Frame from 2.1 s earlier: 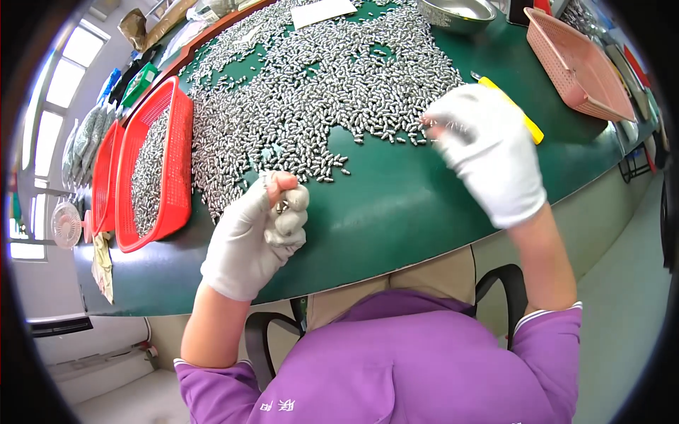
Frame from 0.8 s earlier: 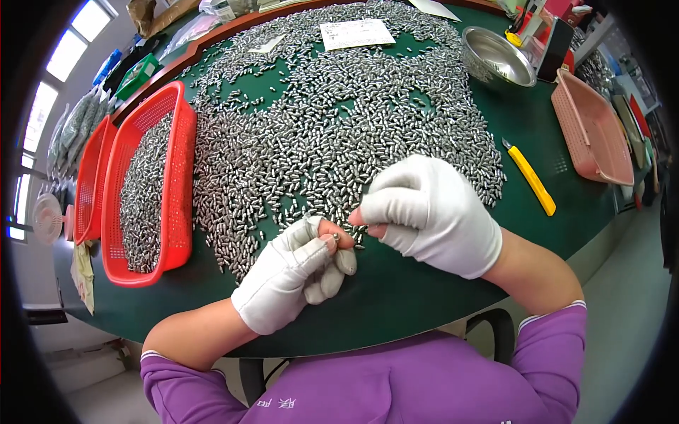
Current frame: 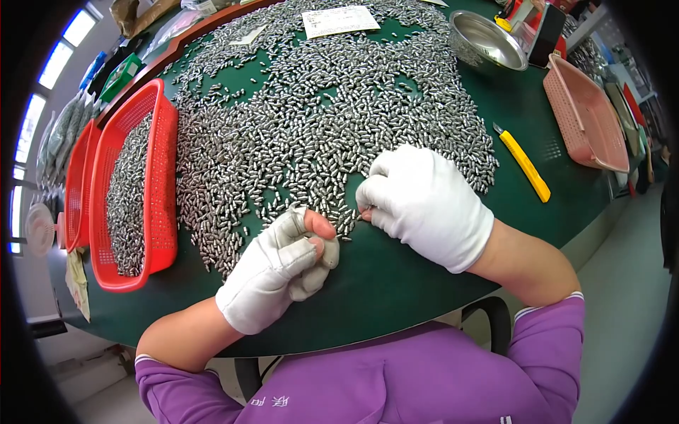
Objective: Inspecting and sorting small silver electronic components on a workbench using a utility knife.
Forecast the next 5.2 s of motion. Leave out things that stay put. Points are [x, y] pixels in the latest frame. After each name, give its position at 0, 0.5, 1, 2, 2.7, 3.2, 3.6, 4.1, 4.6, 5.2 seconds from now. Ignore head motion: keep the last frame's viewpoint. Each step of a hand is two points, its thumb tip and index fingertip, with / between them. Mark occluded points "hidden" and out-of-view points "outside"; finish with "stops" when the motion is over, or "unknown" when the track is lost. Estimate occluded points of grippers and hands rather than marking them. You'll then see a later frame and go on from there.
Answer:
left hand: [317, 241]/[327, 233] [320, 238]/[329, 240] [333, 243]/[340, 251] [335, 247]/[334, 252] [321, 249]/[330, 239] [334, 242]/[335, 242] [325, 235]/[336, 242] [323, 240]/[328, 242] [329, 240]/[333, 244] [322, 246]/[334, 244]
right hand: [372, 212]/[373, 203] [371, 216]/[371, 205] [361, 207]/[361, 201] [350, 254]/[347, 236] [367, 225]/[366, 214] [347, 246]/[342, 231] [361, 207]/[358, 197] [353, 219]/[357, 207] [353, 213]/[353, 198] [359, 213]/[359, 202]

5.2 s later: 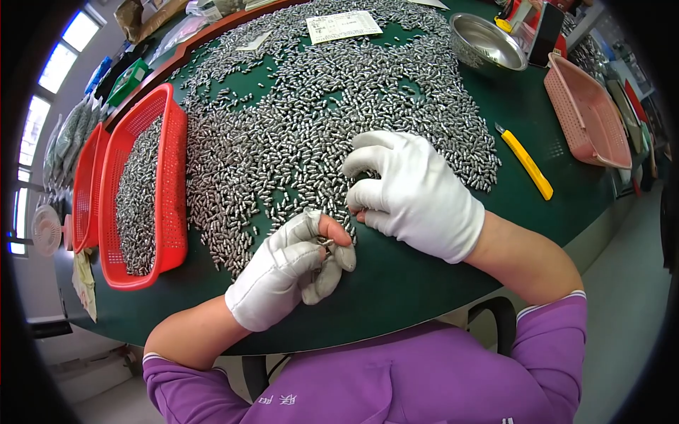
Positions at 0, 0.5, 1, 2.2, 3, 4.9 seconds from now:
left hand: [330, 244]/[341, 242] [335, 240]/[337, 240] [345, 237]/[344, 237] [316, 236]/[337, 233] [314, 233]/[329, 228] [347, 242]/[350, 248]
right hand: [365, 213]/[366, 202] [361, 213]/[366, 201] [354, 220]/[361, 205] [375, 202]/[379, 196] [551, 174]/[558, 162] [537, 168]/[551, 148]

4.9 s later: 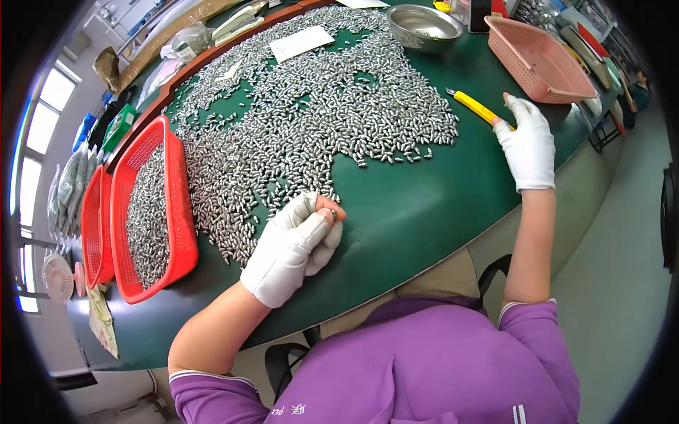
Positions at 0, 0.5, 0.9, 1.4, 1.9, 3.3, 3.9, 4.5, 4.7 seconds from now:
yellow utility knife: [481, 110] [472, 171] [404, 255] [385, 264] [383, 261] [498, 113] stops
small silver component: [334, 214] [354, 244] [352, 246] [352, 247] [352, 249] hidden hidden hidden hidden
left hand: [333, 208]/[338, 216] [347, 250]/[341, 244] [345, 251]/[343, 244] [345, 254]/[338, 250] [346, 258]/[335, 254] [297, 199]/[302, 194] [300, 200]/[309, 196] stops
right hand: [496, 116]/[504, 95] [495, 196]/[486, 181] [430, 290]/[415, 251] [423, 298]/[399, 262] [425, 299]/[395, 261] [366, 205]/[360, 201] [374, 193]/[370, 192] [459, 169]/[459, 157] [569, 142]/[569, 141]

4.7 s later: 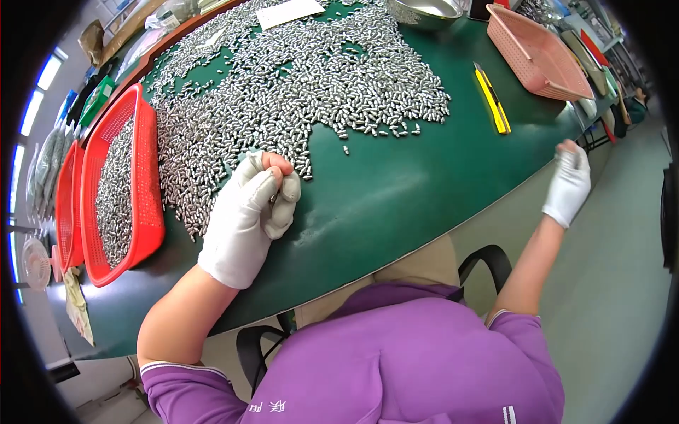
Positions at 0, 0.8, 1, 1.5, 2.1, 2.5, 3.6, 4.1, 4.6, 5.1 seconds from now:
yellow utility knife: [492, 99] [492, 99] [492, 99] [492, 99] [483, 100] [501, 111] [360, 255] [379, 208] [391, 146] [401, 152]
small silver component: [346, 151] [337, 184] [335, 193] [330, 216] [326, 221] [324, 223] hidden [292, 232] hidden hidden
left hand: [275, 169]/[282, 171] [284, 167]/[294, 173] [286, 170]/[296, 175] [330, 220]/[330, 215] [309, 222]/[315, 210] [315, 228]/[318, 217] unknown
right hand: [561, 138]/[561, 137] [370, 159]/[357, 148] [372, 157]/[370, 150] [340, 218]/[338, 200] [501, 116]/[507, 111] [509, 131]/[512, 117] [404, 290]/[375, 245] [419, 238]/[387, 192] [413, 182]/[400, 131] [422, 192]/[405, 142]

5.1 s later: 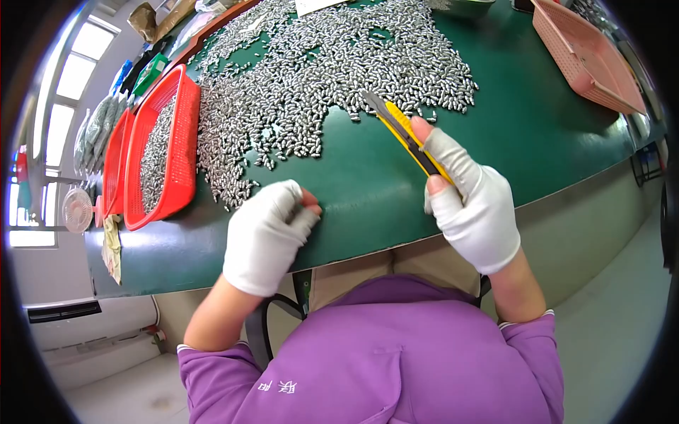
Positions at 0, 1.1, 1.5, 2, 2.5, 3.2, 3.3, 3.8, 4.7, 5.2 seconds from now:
yellow utility knife: [408, 138] [349, 235] [359, 213] [435, 107] [425, 118] [363, 226] [360, 227] [357, 231] [525, 86] [525, 85]
left hand: [306, 209]/[301, 203] [318, 230]/[312, 227] [304, 219]/[299, 219] [253, 180]/[262, 183] [288, 164]/[285, 157] [319, 221]/[315, 216] [323, 219]/[316, 217] [326, 220]/[317, 220] [285, 173]/[291, 176] [294, 107]/[304, 110]
right hand: [432, 185]/[412, 128] [401, 273]/[363, 233] [412, 245]/[378, 194] [451, 154]/[442, 98] [438, 159]/[431, 103] [405, 268]/[378, 225] [404, 269]/[375, 227] [402, 270]/[370, 227] [535, 110]/[536, 79] [314, 113]/[296, 94]

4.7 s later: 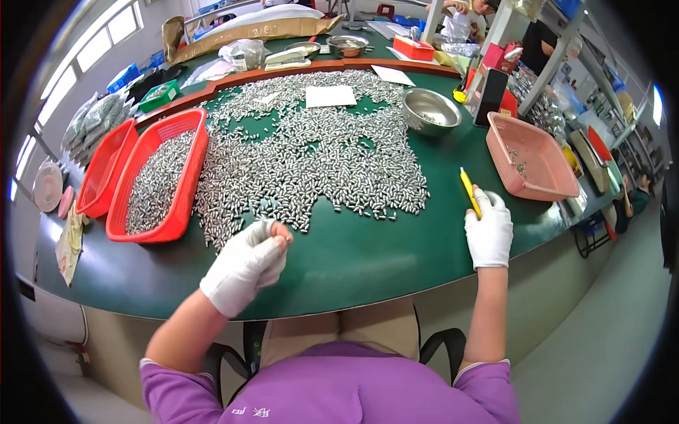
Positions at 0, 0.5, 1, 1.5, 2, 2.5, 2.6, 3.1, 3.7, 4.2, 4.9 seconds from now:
left hand: [287, 237]/[289, 240] [307, 191]/[311, 194] [301, 182]/[303, 182] [299, 187]/[298, 197] [302, 195]/[303, 199] [297, 188]/[301, 195] [291, 184]/[297, 191] [283, 186]/[292, 185] [307, 201]/[311, 204] [304, 196]/[307, 201] [308, 207]/[304, 206]
right hand: [475, 211]/[479, 186] [319, 198]/[313, 182] [307, 183]/[308, 173] [313, 194]/[314, 184] [318, 194]/[313, 184] [321, 192]/[315, 180] [327, 185]/[323, 174] [328, 208]/[328, 196] [314, 209]/[319, 189] [313, 203]/[314, 185] [315, 209]/[320, 195]

